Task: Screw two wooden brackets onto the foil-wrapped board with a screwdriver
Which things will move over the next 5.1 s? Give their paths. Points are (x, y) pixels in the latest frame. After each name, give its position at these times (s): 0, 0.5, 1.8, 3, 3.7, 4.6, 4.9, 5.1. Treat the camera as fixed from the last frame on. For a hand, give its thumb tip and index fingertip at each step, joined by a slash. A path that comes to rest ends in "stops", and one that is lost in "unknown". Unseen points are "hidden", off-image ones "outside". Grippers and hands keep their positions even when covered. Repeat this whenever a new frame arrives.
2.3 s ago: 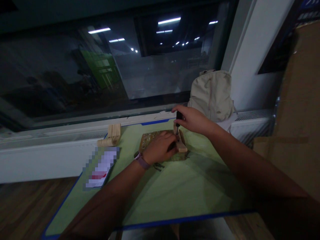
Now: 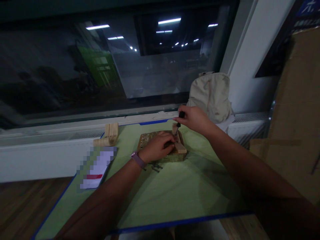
right hand: (174, 119)/(178, 117) (178, 121)/(174, 119) (174, 114)/(181, 119) (172, 117)/(169, 112) (178, 114)/(171, 110) (173, 117)/(171, 115) (173, 117)/(171, 113) (177, 121)/(173, 111)

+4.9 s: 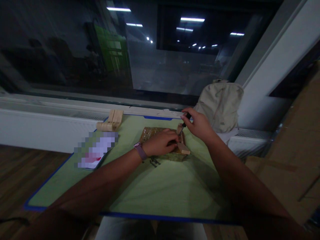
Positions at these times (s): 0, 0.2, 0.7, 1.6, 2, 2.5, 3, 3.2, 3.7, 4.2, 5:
right hand: (181, 117)/(180, 112) (184, 121)/(182, 111) (182, 116)/(187, 120) (185, 113)/(185, 114) (181, 117)/(179, 111) (185, 119)/(176, 111) (182, 118)/(185, 119) (185, 120)/(178, 114) (185, 115)/(189, 121) (182, 122)/(182, 119) (183, 123)/(186, 120)

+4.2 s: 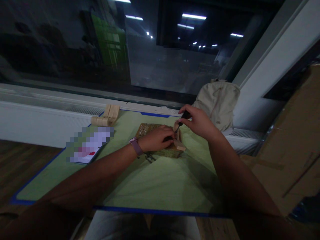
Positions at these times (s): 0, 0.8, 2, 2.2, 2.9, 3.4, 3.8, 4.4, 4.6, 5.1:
right hand: (179, 119)/(180, 116) (180, 120)/(183, 118) (186, 105)/(185, 111) (187, 103)/(187, 111) (184, 116)/(180, 116) (176, 120)/(172, 118) (179, 113)/(179, 109) (185, 115)/(177, 107) (179, 114)/(174, 103) (188, 118)/(186, 115)

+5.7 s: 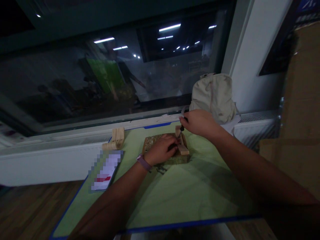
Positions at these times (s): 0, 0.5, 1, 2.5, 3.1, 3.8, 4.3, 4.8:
right hand: (180, 118)/(186, 121) (176, 117)/(177, 117) (174, 120)/(169, 117) (176, 121)/(180, 122) (177, 127)/(177, 122) (176, 124)/(172, 120) (183, 117)/(177, 113) (182, 118)/(176, 113)

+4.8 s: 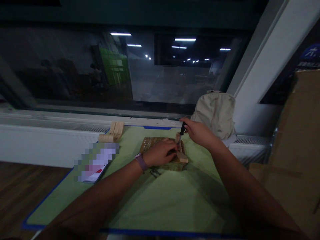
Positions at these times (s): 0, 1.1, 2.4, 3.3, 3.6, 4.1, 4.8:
right hand: (186, 127)/(180, 121) (189, 128)/(185, 128) (189, 128)/(187, 130) (181, 124)/(185, 123) (182, 124)/(184, 123) (182, 126)/(184, 125) (180, 128)/(178, 122)

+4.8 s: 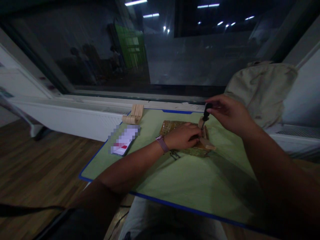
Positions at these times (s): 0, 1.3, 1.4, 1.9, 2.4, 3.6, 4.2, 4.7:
black-handled screwdriver: (206, 115) (210, 117) (213, 117) (211, 118) stops
right hand: (207, 110)/(205, 104) (209, 110)/(209, 106) (217, 112)/(214, 109) (209, 108)/(213, 114) (209, 103)/(206, 106) (209, 104)/(209, 109) stops

